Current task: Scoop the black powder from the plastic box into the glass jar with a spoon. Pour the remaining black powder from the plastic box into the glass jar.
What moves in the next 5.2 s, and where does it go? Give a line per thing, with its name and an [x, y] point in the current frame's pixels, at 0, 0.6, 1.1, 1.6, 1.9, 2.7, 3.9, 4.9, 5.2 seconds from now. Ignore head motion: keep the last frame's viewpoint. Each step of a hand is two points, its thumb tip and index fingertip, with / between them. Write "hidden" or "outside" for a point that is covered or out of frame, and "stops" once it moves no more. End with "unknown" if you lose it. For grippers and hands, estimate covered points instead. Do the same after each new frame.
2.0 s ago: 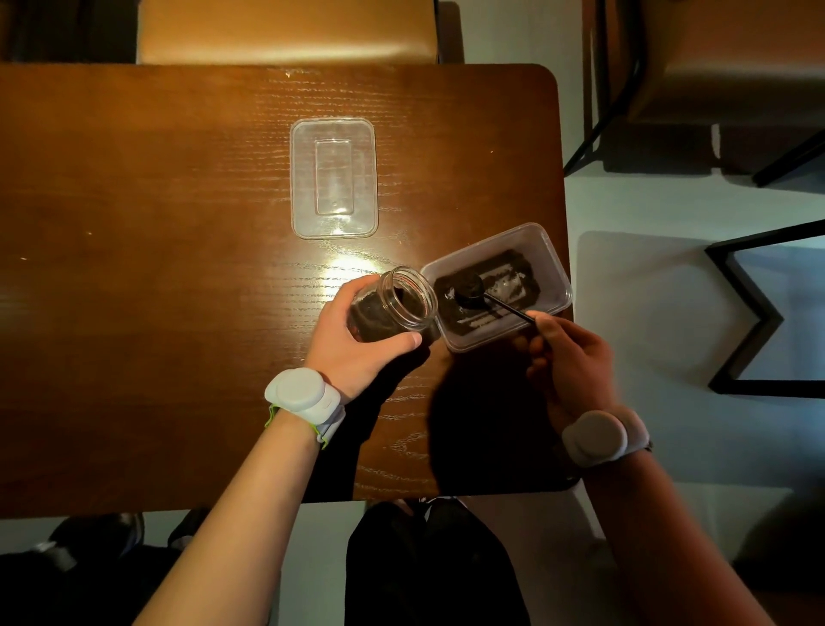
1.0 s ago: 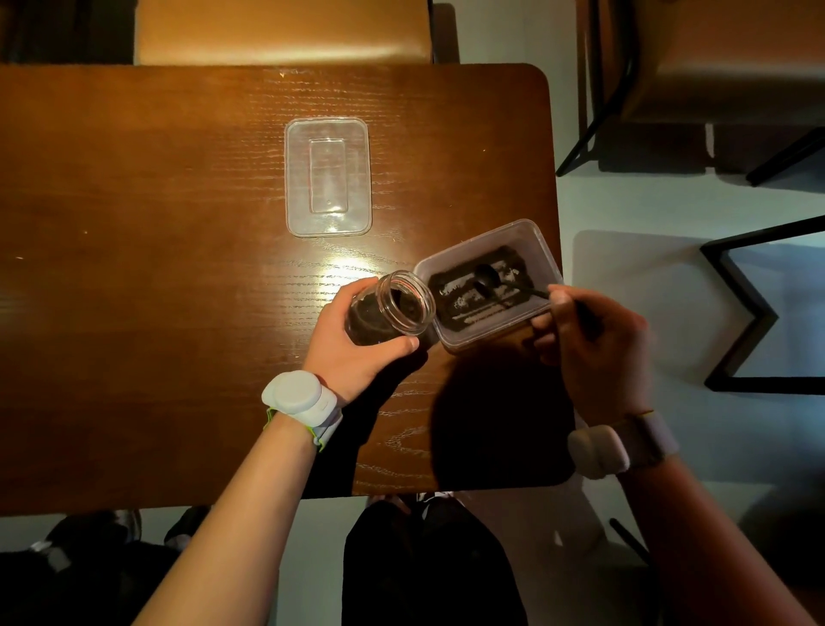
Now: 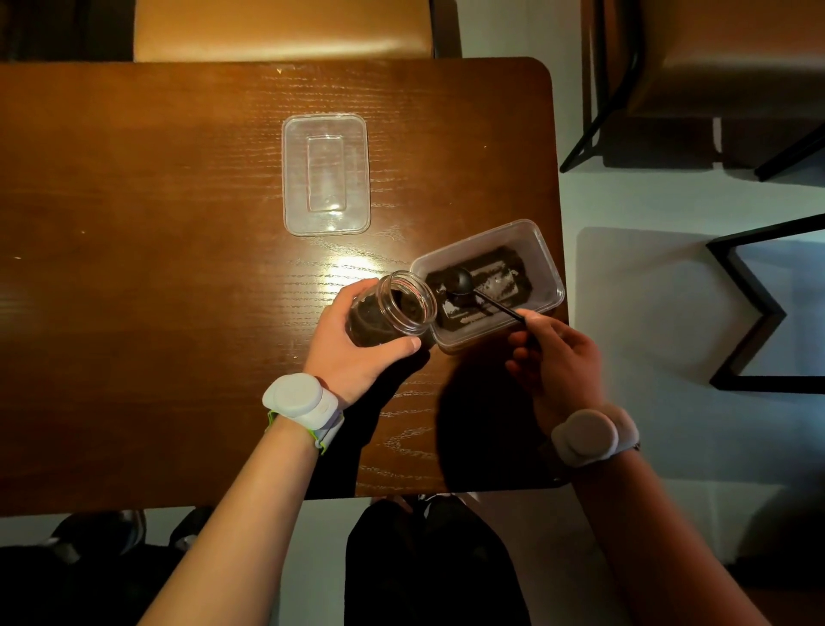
small glass jar: [391, 310] [389, 311] [387, 308] [390, 307] [388, 307] [391, 311] [402, 313] [437, 399] [438, 373]
clear plastic box: [487, 284] [487, 284] [487, 284] [488, 278] [489, 272] [487, 267] stops
black spoon: [485, 297] [450, 306] [535, 269] [521, 266] [512, 259] [508, 296] [465, 312] [488, 351] [485, 331]
left hand: [413, 347]/[385, 290] [411, 349]/[384, 292] [409, 343]/[381, 290] [412, 342]/[385, 289] [410, 342]/[384, 290] [412, 346]/[385, 292] [426, 349]/[397, 292] [465, 437]/[426, 360] [459, 408]/[421, 335]
right hand: [532, 315]/[515, 319] [496, 325]/[487, 304] [559, 284]/[554, 268] [537, 281]/[530, 266] [536, 273]/[530, 251] [533, 289]/[526, 309] [518, 329]/[504, 309] [528, 388]/[513, 395] [519, 361]/[505, 369]

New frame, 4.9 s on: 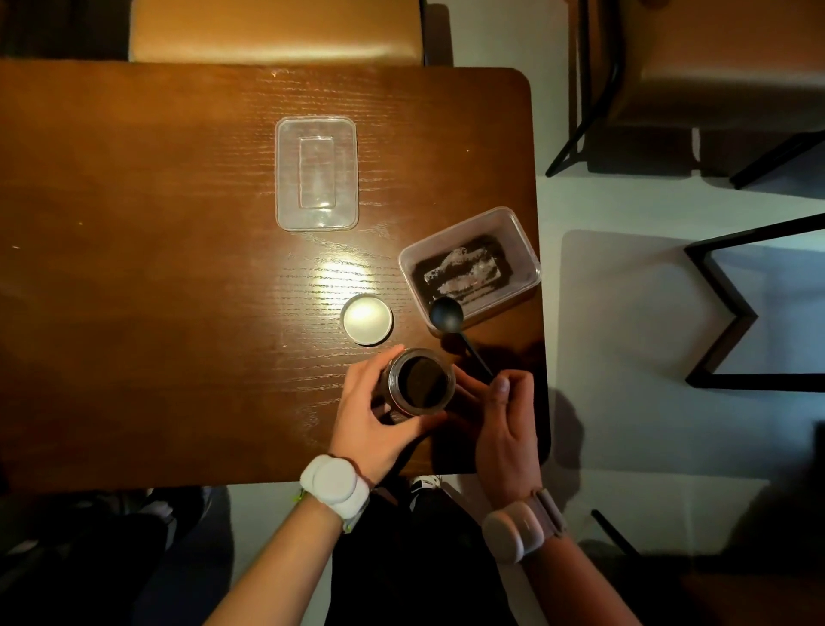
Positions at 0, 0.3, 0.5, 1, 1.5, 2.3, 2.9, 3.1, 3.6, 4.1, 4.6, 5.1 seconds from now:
small glass jar: [416, 385] [418, 363] [415, 344] [411, 324] stops
clear plastic box: [469, 268] [469, 268] [469, 268] [469, 268] [475, 228] [478, 241] [481, 221] [474, 221] stops
black spoon: [464, 339] [462, 321] [457, 294] [539, 226] [567, 179] [551, 202] [545, 167] [575, 144] [585, 155] [555, 157] [547, 154] [558, 131]
left hand: [442, 419]/[407, 349] [437, 394]/[404, 326] [435, 373]/[396, 309] [392, 263]/[390, 266] [417, 225]/[416, 223] [423, 243]/[430, 251] [421, 220]/[427, 203] [404, 233]/[410, 227] [395, 246]/[404, 228] [395, 246]/[403, 229] [399, 247]/[405, 230] [402, 272]/[404, 227]
right hand: [499, 373]/[487, 381] [492, 349]/[480, 357] [489, 329]/[481, 332] [572, 262]/[558, 274] [574, 234]/[555, 236] [562, 248]/[544, 252] [573, 212]/[556, 220] [587, 204]/[566, 211] [577, 218]/[564, 217] [561, 219]/[544, 216] [556, 215]/[536, 209] [573, 199]/[554, 198]

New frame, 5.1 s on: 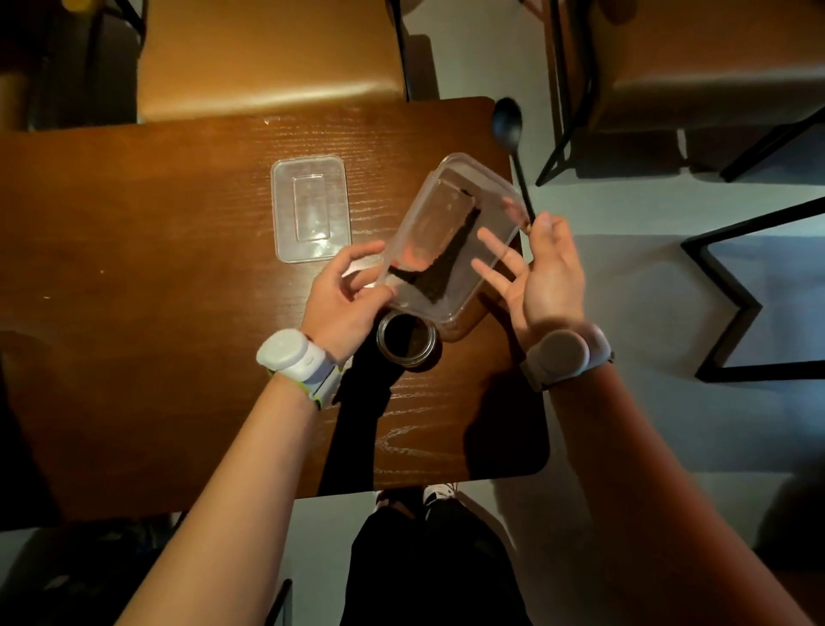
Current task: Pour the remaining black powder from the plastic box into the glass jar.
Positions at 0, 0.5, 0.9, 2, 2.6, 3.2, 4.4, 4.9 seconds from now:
clear plastic box: [451, 241] [406, 266] [413, 285] [421, 273] [411, 272] [351, 259] [390, 267] [412, 277]
black spoon: [516, 161] [465, 275] [442, 288] [430, 336] [418, 331] [441, 344] [397, 318] [422, 303]
left hand: [390, 295]/[388, 254] [359, 336]/[344, 286] [361, 350]/[347, 301] [377, 341]/[356, 291] [373, 338]/[346, 293] [333, 333]/[307, 298] [361, 340]/[332, 298] [369, 346]/[345, 298]
right hand: [537, 219]/[519, 220] [526, 293]/[525, 276] [474, 299]/[470, 288] [463, 355]/[453, 355] [458, 353]/[452, 353] [482, 368]/[476, 367] [444, 328]/[438, 321] [468, 315]/[463, 306]

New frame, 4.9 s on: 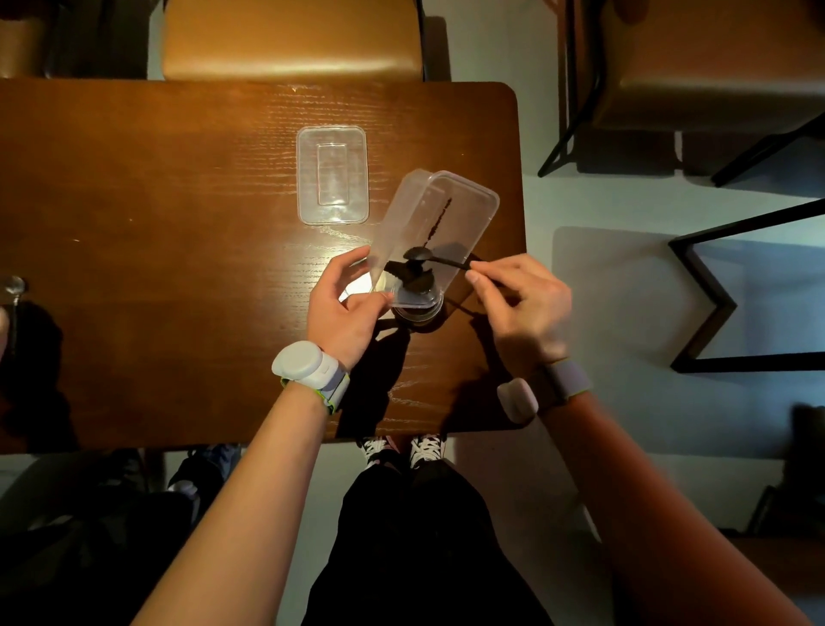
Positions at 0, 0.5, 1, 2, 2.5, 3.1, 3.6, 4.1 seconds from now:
clear plastic box: [432, 239] [437, 241] [432, 240] [435, 241] [438, 240] [435, 244] [439, 256] [437, 258]
black spoon: [441, 261] [449, 267] [452, 254] [434, 278] [440, 281] [439, 293] [427, 279] [426, 277]
left hand: [389, 298]/[369, 255] [392, 297]/[374, 255] [387, 297]/[369, 255] [386, 303]/[374, 253] [391, 299]/[379, 250] [389, 303]/[375, 254] [380, 316]/[375, 264] [378, 316]/[372, 265]
right hand: [481, 273]/[477, 266] [487, 279]/[481, 272] [485, 264]/[481, 256] [469, 285]/[463, 283] [477, 294]/[473, 290] [460, 301]/[456, 302] [458, 295]/[457, 303] [458, 295]/[460, 299]

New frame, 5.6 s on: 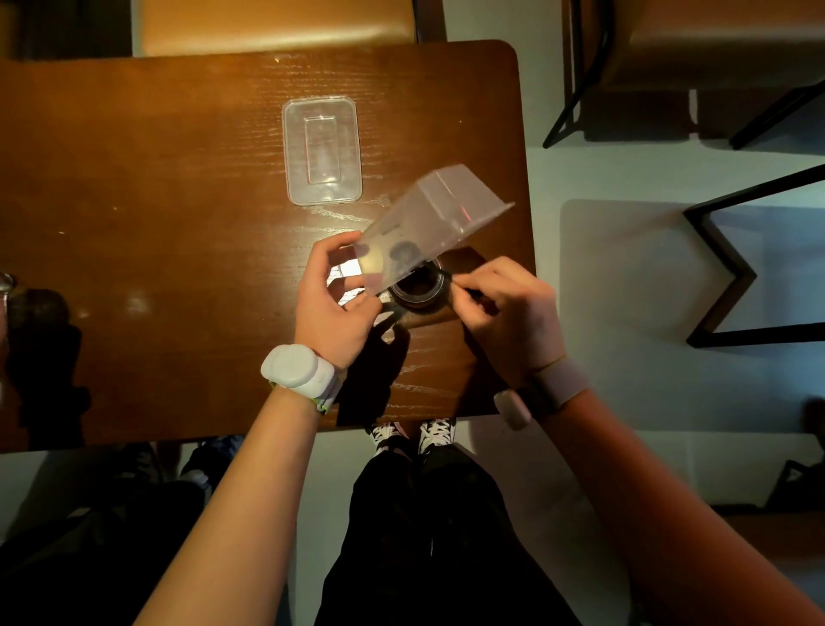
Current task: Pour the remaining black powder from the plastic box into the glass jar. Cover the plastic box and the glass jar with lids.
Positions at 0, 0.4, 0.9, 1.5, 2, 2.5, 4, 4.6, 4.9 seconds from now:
clear plastic box: [428, 227] [400, 182] [437, 169] [443, 131] [431, 135] [413, 139] stops
black spoon: [431, 267] [529, 130] outside outside [510, 33] [486, 46] stops
clear rectangular plastic lid: [322, 150] [322, 150] [322, 150] [322, 150] [322, 150] [321, 145] [413, 89] [418, 125] [412, 131]
left hand: [378, 295]/[361, 243] [367, 252]/[349, 220] [382, 129]/[394, 157] [394, 91]/[390, 128] [381, 128]/[377, 133] [345, 112]/[346, 131] [349, 112]/[355, 82] [359, 114]/[356, 105] [361, 125]/[356, 128]
right hand: [465, 284]/[460, 280] [522, 239]/[514, 240] [504, 123]/[497, 138] [510, 121]/[506, 131] [519, 139]/[512, 161] [508, 153]/[501, 175] [470, 41]/[482, 21] [466, 117]/[478, 106] [468, 118]/[464, 118]

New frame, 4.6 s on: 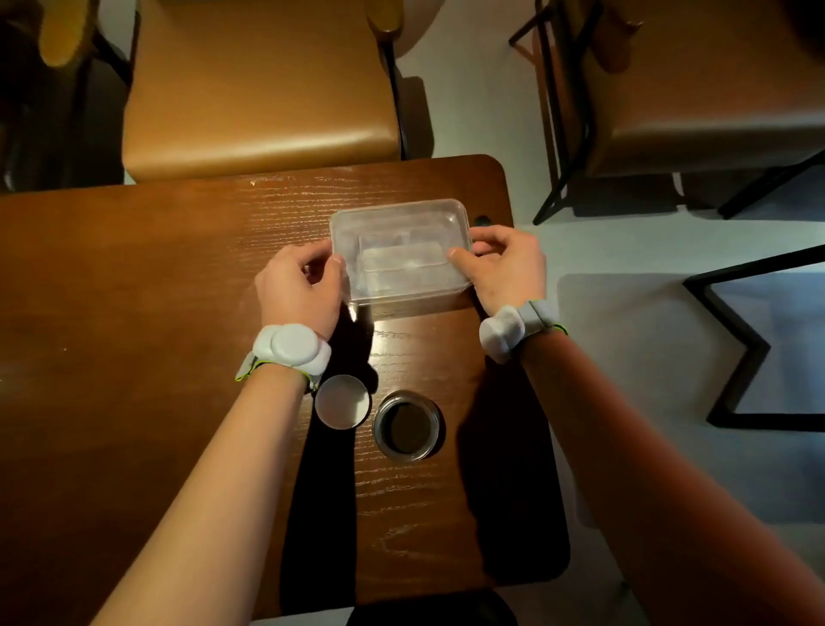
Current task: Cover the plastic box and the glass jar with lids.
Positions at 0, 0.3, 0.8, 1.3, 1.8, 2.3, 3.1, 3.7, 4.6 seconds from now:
small glass jar: [407, 426] [407, 426] [407, 426] [407, 426] [407, 426] [408, 424] [392, 415] [399, 419] [389, 418]
round gold metal jar lid: [343, 401] [343, 401] [343, 401] [343, 401] [335, 394] [395, 385] [400, 430] stops
left hand: [334, 252]/[332, 240] [338, 258]/[334, 257] [339, 281]/[325, 239] [324, 327]/[320, 295] [355, 416]/[330, 365] [417, 456]/[378, 355] [422, 460]/[391, 392] [418, 460]/[390, 390] [428, 461]/[393, 392]
right hand: [455, 247]/[466, 236] [456, 246]/[453, 244] [461, 247]/[451, 224] [482, 240]/[473, 254] [419, 340]/[413, 344] [384, 425]/[389, 366] [379, 480]/[399, 391] [363, 434]/[423, 388] [397, 468]/[402, 399]

